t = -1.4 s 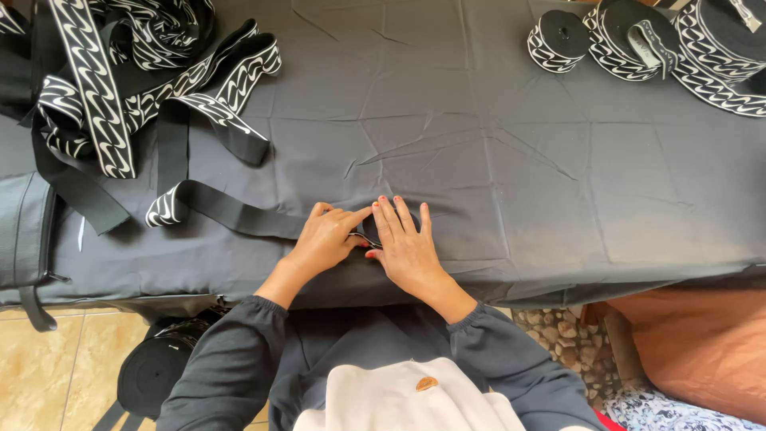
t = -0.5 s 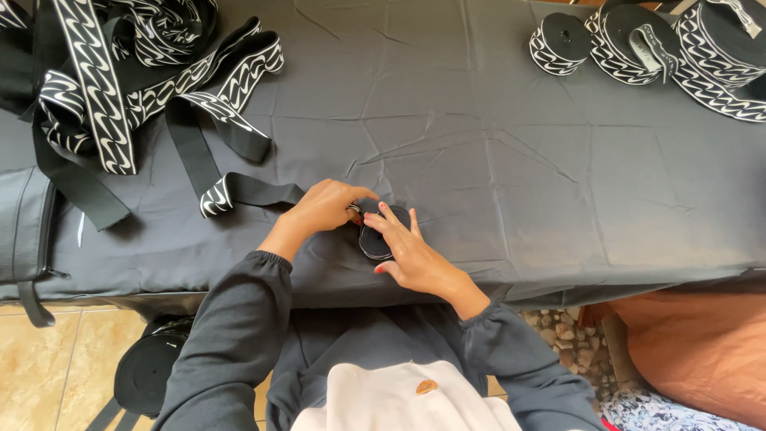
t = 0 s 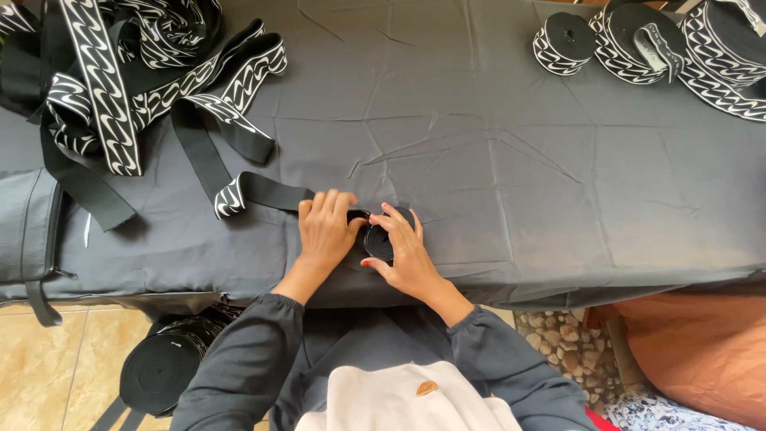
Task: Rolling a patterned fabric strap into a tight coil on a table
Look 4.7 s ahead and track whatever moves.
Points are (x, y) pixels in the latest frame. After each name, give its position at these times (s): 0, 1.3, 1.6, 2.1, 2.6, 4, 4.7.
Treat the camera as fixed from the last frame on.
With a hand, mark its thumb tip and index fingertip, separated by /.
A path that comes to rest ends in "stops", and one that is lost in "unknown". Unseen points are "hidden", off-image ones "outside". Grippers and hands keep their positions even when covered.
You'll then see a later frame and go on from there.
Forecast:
black and white patterned strap coil: (387, 237) (395, 230) (398, 234) (403, 234) (403, 239) (397, 220) (407, 243)
left hand: (361, 225)/(352, 205) (374, 237)/(374, 221) (375, 248)/(381, 231) (354, 231)/(355, 218) (322, 211)/(324, 189) (382, 209)/(383, 226) (391, 281)/(379, 249)
right hand: (359, 265)/(371, 219) (396, 241)/(414, 211) (375, 260)/(411, 207) (401, 262)/(393, 215) (409, 265)/(396, 222) (403, 246)/(387, 233) (409, 269)/(403, 220)

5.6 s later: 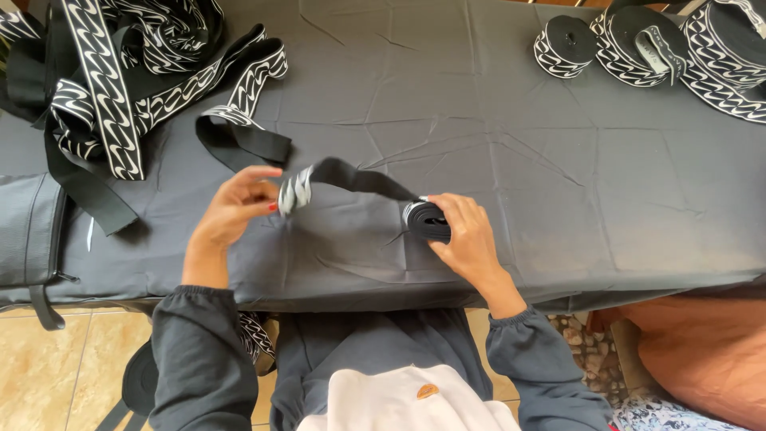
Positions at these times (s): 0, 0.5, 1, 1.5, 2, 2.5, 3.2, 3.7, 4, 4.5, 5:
black and white patterned strap coil: (427, 221) (440, 207) (410, 220) (394, 204) (405, 237) (403, 236) (406, 230) (407, 228) (405, 228) stops
left hand: (282, 209)/(284, 171) (324, 201)/(329, 156) (404, 221)/(410, 213) (394, 236)/(377, 199) (400, 260)/(394, 224) (314, 271)/(329, 256) (207, 227)/(234, 194) (384, 256)/(381, 228) (380, 239)/(381, 228) (364, 228)/(359, 225) (383, 224)/(383, 214)
right hand: (430, 239)/(430, 201) (431, 210)/(450, 208) (413, 230)/(417, 231) (427, 232)/(427, 200) (409, 263)/(397, 217) (404, 256)/(396, 218) (411, 253)/(405, 214) (412, 250)/(398, 209) (395, 252)/(394, 211) (404, 260)/(390, 228) (409, 261)/(389, 210)

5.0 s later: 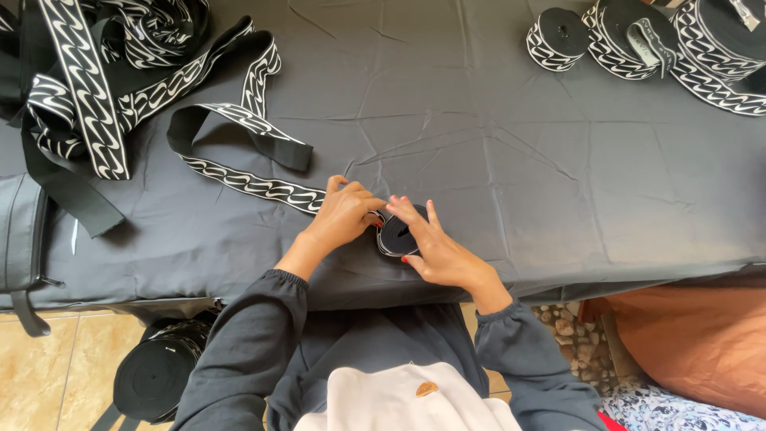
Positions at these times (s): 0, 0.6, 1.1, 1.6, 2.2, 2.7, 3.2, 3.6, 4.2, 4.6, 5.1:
black and white patterned strap coil: (401, 232) (406, 225) (400, 229) (391, 235) stops
left hand: (378, 222)/(378, 212) (384, 228)/(381, 218) (380, 240)/(374, 226) (348, 226)/(338, 225) (347, 223)/(340, 221) (357, 234)/(349, 224) (363, 234)/(372, 197) (368, 240)/(383, 204) (362, 238)/(358, 217) (359, 231)/(349, 228) (357, 223)/(357, 222)
right hand: (406, 259)/(386, 209) (425, 232)/(428, 217) (390, 254)/(412, 203) (402, 259)/(388, 215) (377, 261)/(376, 217) (390, 259)/(368, 228) (367, 275)/(381, 218) (361, 267)/(426, 216) (376, 266)/(399, 199) (398, 263)/(387, 214) (387, 272)/(381, 219)

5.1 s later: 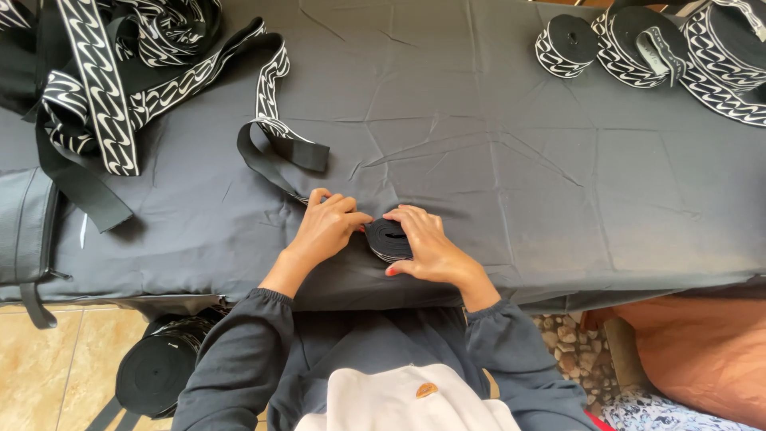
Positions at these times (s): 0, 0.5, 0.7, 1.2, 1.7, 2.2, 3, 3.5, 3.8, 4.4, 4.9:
black and white patterned strap coil: (391, 239) (390, 242) (391, 241) (390, 237) (396, 236) (396, 237) (393, 234) (393, 234) (395, 234) (395, 233) (409, 225)
left hand: (362, 224)/(362, 223) (362, 232)/(360, 231) (366, 235)/(363, 232) (367, 234)/(375, 210) (370, 241)/(405, 208) (366, 235)/(418, 225) (375, 272)/(386, 209) (340, 163)/(340, 147) (260, 109)/(243, 93) (120, 208)/(118, 203) (126, 177)/(123, 159)
right hand: (391, 274)/(386, 221) (384, 267)/(383, 225) (395, 263)/(384, 225) (408, 259)/(374, 246) (417, 255)/(399, 207) (408, 258)/(443, 189) (388, 267)/(396, 209) (388, 259)/(397, 217) (389, 258)/(399, 217) (389, 257)/(400, 215) (400, 246)/(415, 208)

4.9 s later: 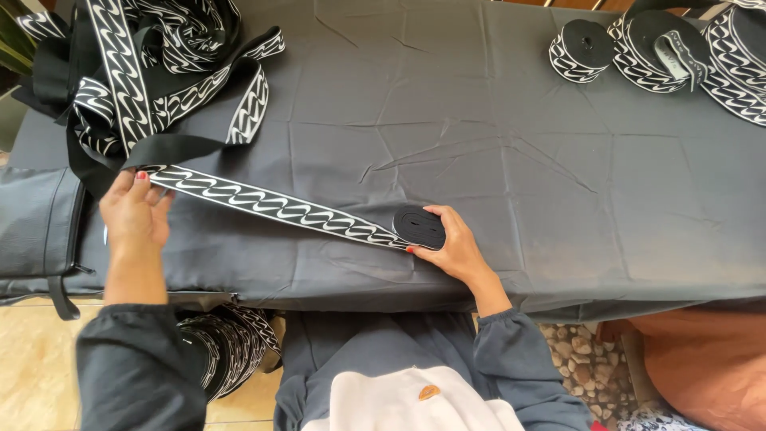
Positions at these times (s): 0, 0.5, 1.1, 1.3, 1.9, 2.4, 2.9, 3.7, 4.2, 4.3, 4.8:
black and white patterned strap coil: (419, 229) (438, 229) (451, 219) (449, 215) (450, 215) (457, 214) (457, 217) (418, 236) (418, 235) (421, 236) (415, 238)
left hand: (149, 177)/(147, 160) (201, 196)/(208, 130) (26, 99)/(108, 93) (82, 142)/(107, 122) (173, 190)/(194, 170) (45, 83)/(84, 86) (117, 174)/(78, 136) (399, 254)/(386, 246) stops
right hand: (410, 249)/(425, 211) (432, 249)/(447, 212) (439, 240)/(459, 206) (438, 234)/(458, 200) (439, 236)/(460, 202) (446, 236)/(469, 201) (446, 237)/(468, 203) (412, 264)/(420, 213) (382, 273)/(408, 216) (376, 275)/(397, 217) (402, 281)/(425, 206)

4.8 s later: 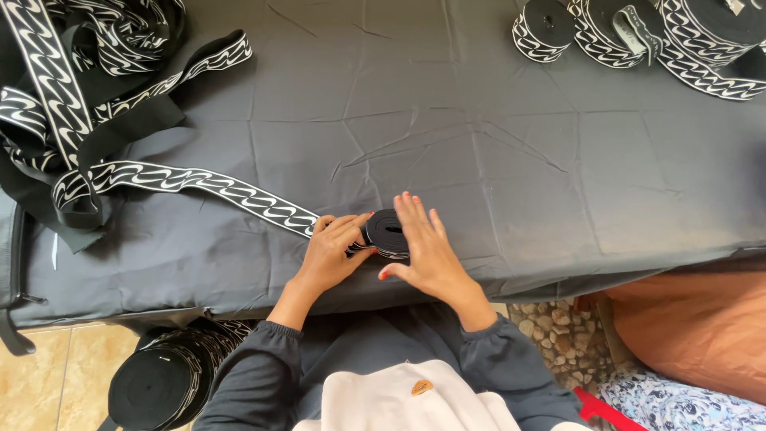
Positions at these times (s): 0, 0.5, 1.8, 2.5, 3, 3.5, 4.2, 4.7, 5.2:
black and white patterned strap coil: (390, 233) (388, 230) (396, 232) (394, 230) (381, 235) (380, 239) (375, 238) (385, 227) (382, 229)
left hand: (372, 247)/(358, 245) (371, 245)/(358, 241) (366, 246)/(367, 231) (368, 246)/(360, 240) (350, 241)/(339, 232) (350, 234)/(358, 220) (351, 235)/(353, 226) (361, 246)/(360, 236) (374, 247)/(366, 244)
right hand: (381, 279)/(398, 200) (383, 259)/(381, 206) (394, 265)/(430, 224) (375, 252)/(415, 197) (386, 264)/(380, 196) (402, 258)/(371, 209) (370, 266)/(360, 226) (406, 241)/(413, 207) (355, 273)/(394, 203)

